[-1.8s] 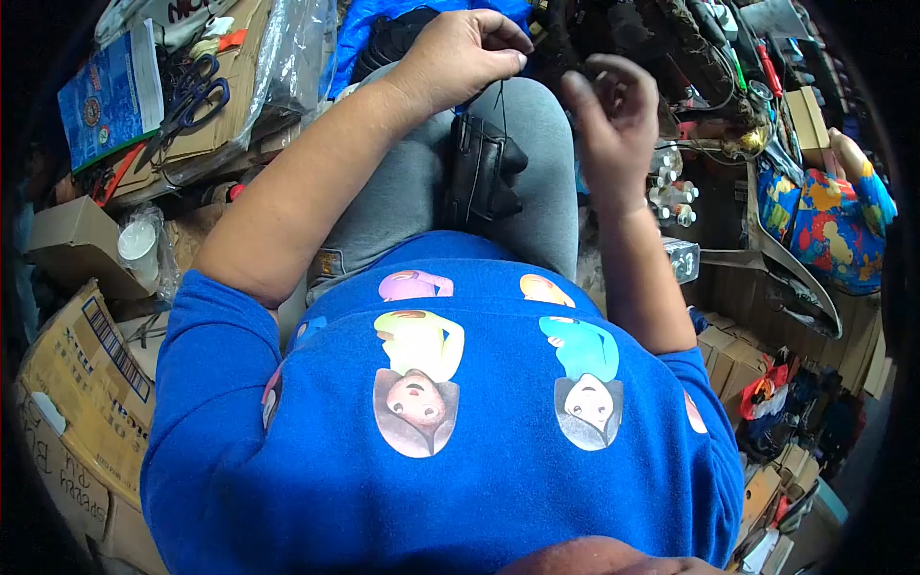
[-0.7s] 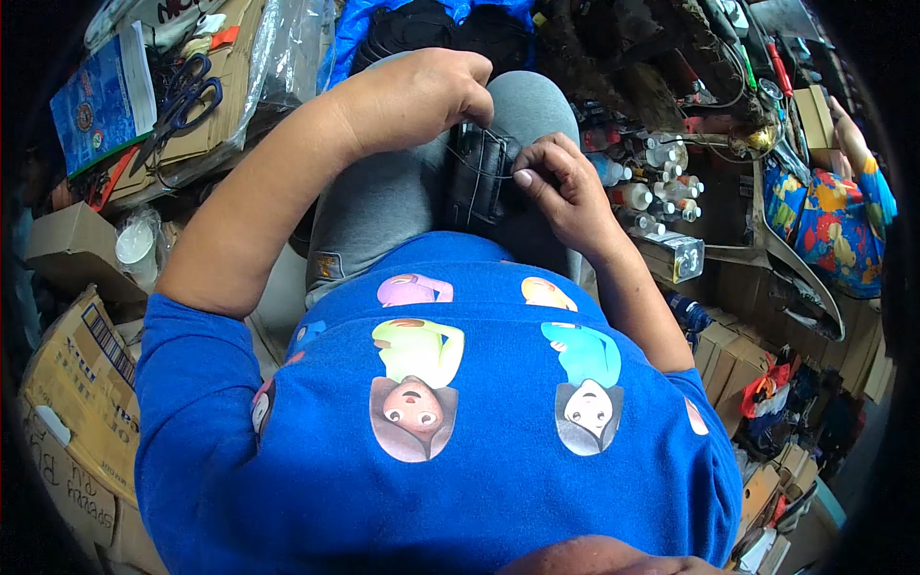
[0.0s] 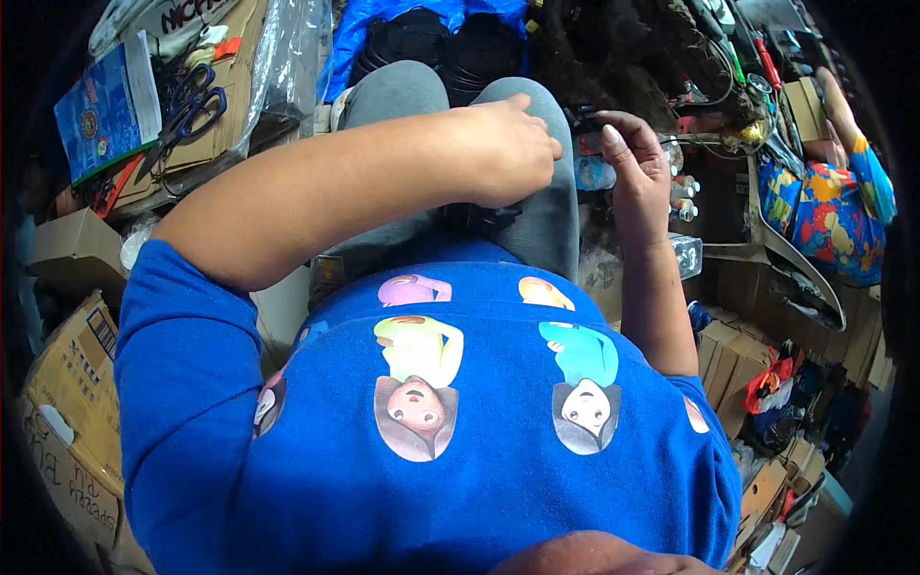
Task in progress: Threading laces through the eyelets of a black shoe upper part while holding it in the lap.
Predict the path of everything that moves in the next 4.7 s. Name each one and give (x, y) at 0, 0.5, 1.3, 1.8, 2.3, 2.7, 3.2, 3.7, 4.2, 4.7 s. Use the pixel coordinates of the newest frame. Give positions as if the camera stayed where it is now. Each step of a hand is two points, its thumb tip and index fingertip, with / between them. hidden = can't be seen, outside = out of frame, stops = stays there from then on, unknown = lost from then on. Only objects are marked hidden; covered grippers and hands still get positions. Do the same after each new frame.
black leather shoe upper: (486, 217) (474, 228) (502, 188) (496, 180) (494, 187) (496, 178) (491, 180) (491, 180) (508, 170) (510, 171)
needle with short black thread: hidden hidden (476, 139) (475, 120) (481, 147) (465, 155) (443, 165) (374, 127) (433, 123) (398, 104)
left hand: (512, 183)/(506, 182) (516, 192)/(513, 185) (441, 143)/(460, 126) (469, 111)/(468, 105) (471, 152)/(468, 143) (457, 190)/(452, 159) (417, 169)/(410, 153) (367, 153)/(376, 142) (423, 148)/(423, 124) (384, 111)/(393, 104)
right hand: (606, 131)/(600, 114) (560, 165)/(562, 142) (526, 184)/(533, 166) (523, 189)/(524, 162) (522, 178)/(523, 160) (538, 177)/(535, 165) (577, 224)/(579, 214) (597, 102)/(575, 108) (591, 97)/(574, 99) (588, 97)/(574, 97)

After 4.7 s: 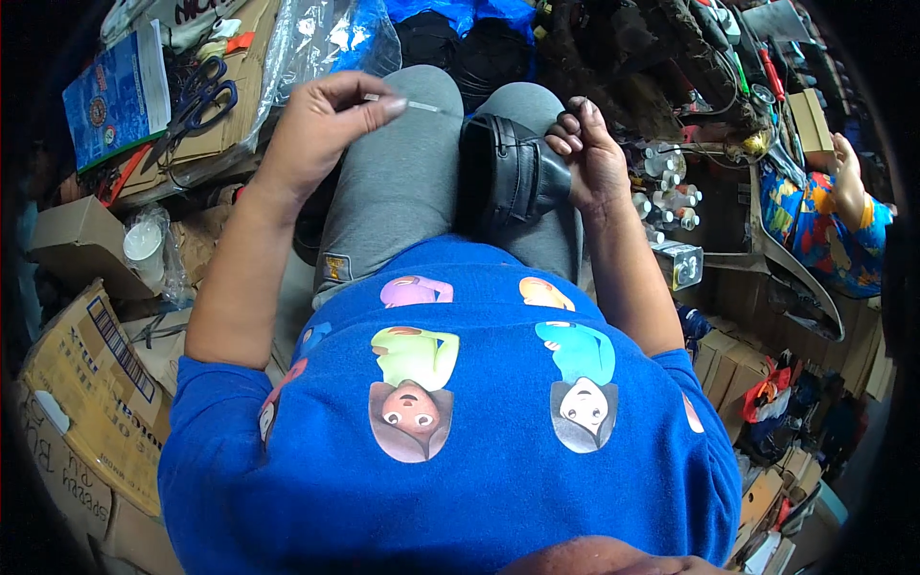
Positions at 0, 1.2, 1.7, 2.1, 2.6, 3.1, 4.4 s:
black leather shoe upper: (513, 172) (520, 183) (495, 178) (494, 176) (482, 164) (485, 175) (483, 182)
needle with short black thread: (405, 103) hidden hidden (486, 131) hidden hidden (556, 172)
needle with short black thread: hidden hidden hidden hidden (531, 166) (588, 159) (573, 132)
left hand: (391, 110)/(400, 103) (485, 142)/(499, 133) (454, 132)/(467, 132) (478, 145)/(491, 119) (479, 191)/(483, 119) (537, 164)/(503, 147) (535, 158)/(515, 148)
right hand: (592, 102)/(577, 102) (552, 187)/(555, 173) (532, 190)/(534, 160) (522, 181)/(523, 158) (568, 183)/(559, 168) (607, 175)/(598, 171) (634, 121)/(626, 109)

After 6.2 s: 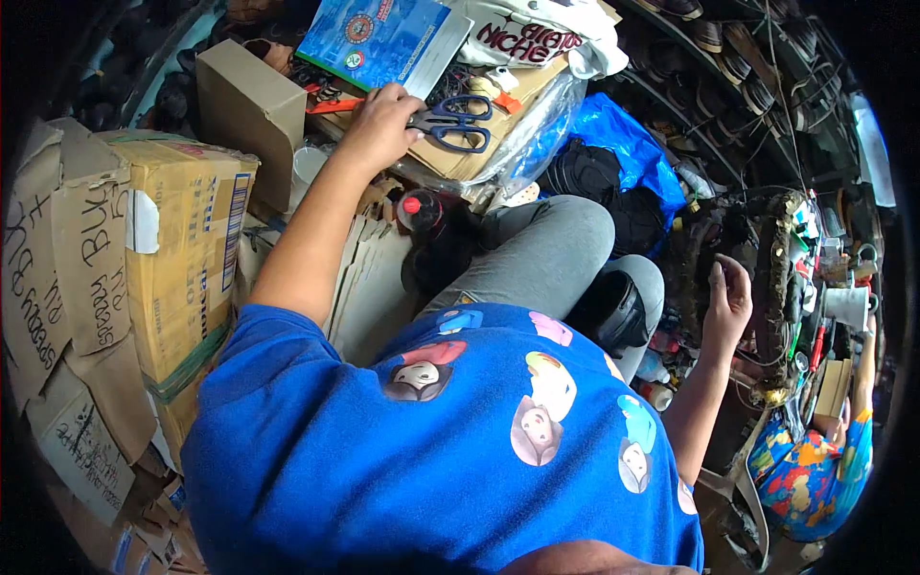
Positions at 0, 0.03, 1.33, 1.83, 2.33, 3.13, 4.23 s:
blue-handled scissors: (436, 122) (434, 121) (697, 324) (631, 415) (640, 381) (641, 379) (681, 368)
needle with short black thread: hidden hidden hidden (656, 342) (691, 334) (696, 341) hidden
left hand: (419, 127)/(424, 104) (415, 130)/(419, 107) (727, 300)/(739, 281) (639, 339)/(639, 325) (674, 329)/(675, 316) (676, 336)/(678, 325) (514, 84)/(495, 75)
right hand: (717, 270)/(719, 259) (715, 268)/(717, 257) (685, 339)/(701, 330) (613, 429)/(623, 421) (618, 397)/(624, 382) (619, 388)/(627, 385) (666, 374)/(663, 378)

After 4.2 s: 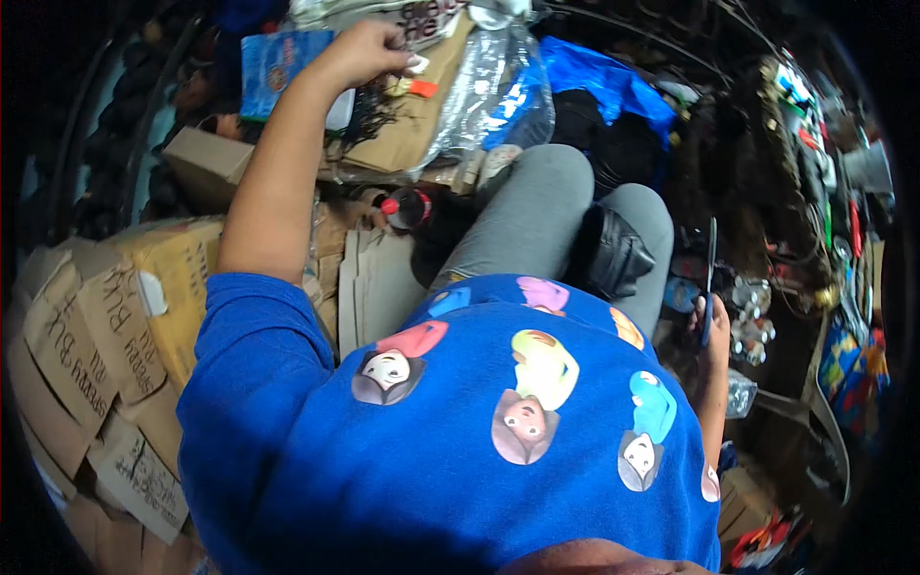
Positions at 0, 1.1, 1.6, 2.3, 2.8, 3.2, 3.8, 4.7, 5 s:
black leather shoe upper: (609, 253) (609, 253) (624, 201) (628, 170) (567, 97) outside (631, 220) (621, 206) (620, 210)
long black lace with needles: hidden hidden (654, 252) (672, 211) (690, 155) (743, 280) (700, 298) hidden hidden
left hand: (416, 62)/(397, 63) (559, 221)/(551, 224) (592, 268)/(613, 253) (623, 190)/(616, 178) (549, 54)/(565, 42) outside (599, 253)/(582, 243) (583, 272)/(613, 208) (577, 265)/(607, 218)
right hand: (696, 298)/(695, 303) (609, 349)/(615, 363) (599, 333)/(595, 343) (665, 263)/(671, 254) (683, 187)/(669, 180) (806, 305)/(799, 292) (745, 448)/(746, 450) (642, 216)/(653, 213) (629, 214)/(644, 237)

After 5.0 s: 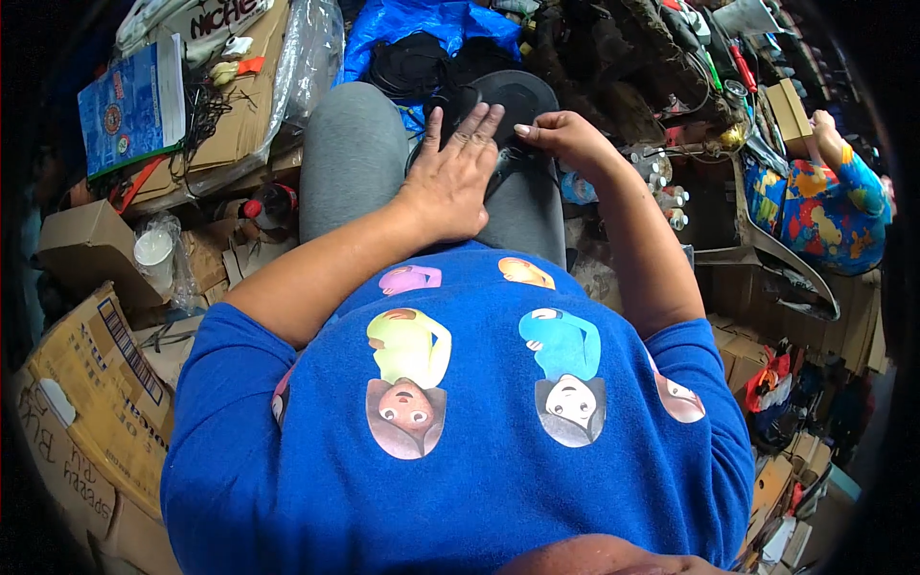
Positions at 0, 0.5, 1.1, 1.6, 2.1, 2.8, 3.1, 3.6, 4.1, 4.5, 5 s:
black leather shoe upper: (500, 129) (489, 126) (492, 137) (473, 188) (487, 119) (478, 147) stops
long black lace with needles: hidden hidden hidden (521, 157) (501, 196) (581, 161) (626, 229) (542, 188) (496, 168) (515, 161) (500, 188)
left hand: (475, 201)/(489, 142) (492, 220)/(488, 142) (486, 221)/(481, 142) (503, 148)/(510, 142) (482, 210)/(481, 186) (391, 46)/outside outside (82, 143)/(98, 108) (354, 134)/(378, 114) (472, 122)/(468, 118) (342, 173)/(336, 168)
right hand: (511, 130)/(535, 148) (512, 135)/(534, 143) (504, 136)/(511, 135) (525, 156)/(525, 160) (509, 191)/(514, 168) (727, 136)/(704, 110) (826, 203)/(819, 187) (779, 227)/(772, 210) (547, 187)/(553, 163) (547, 157)/(537, 150) (584, 220)/(582, 224)

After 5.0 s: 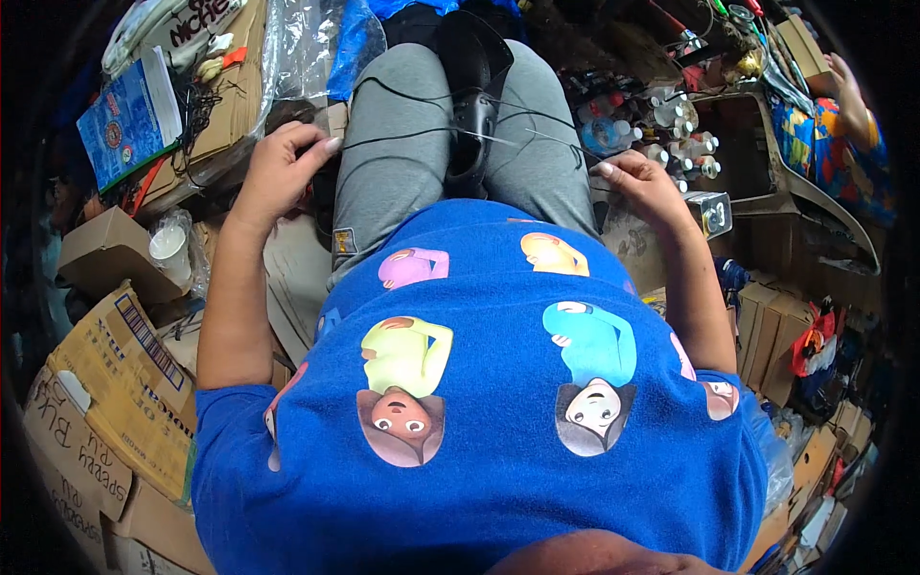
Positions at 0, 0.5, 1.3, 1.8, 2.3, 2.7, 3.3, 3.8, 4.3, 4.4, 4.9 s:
black leather shoe upper: (473, 103) (473, 103) (476, 124) (476, 118) (477, 117) (477, 114) stops
long black lace with needles: (496, 138) (517, 116) (507, 100) (505, 97) stops
left hand: (335, 147)/(330, 145) (433, 126)/(437, 109) (484, 74)/(496, 66) (474, 70)/(503, 76) (482, 78)/(502, 75) (484, 76)/(509, 75) (483, 84)/(501, 85) (493, 79)/(511, 84) stops
right hand: (600, 169)/(600, 175) (560, 151)/(563, 138) (539, 107)/(523, 93) (537, 102)/(518, 88) (537, 104)/(517, 92) (540, 95)/(520, 84) (538, 112)/(526, 98) (537, 93)/(520, 88) (542, 89)/(524, 86) (544, 88)/(526, 85) (540, 104)/(519, 86)

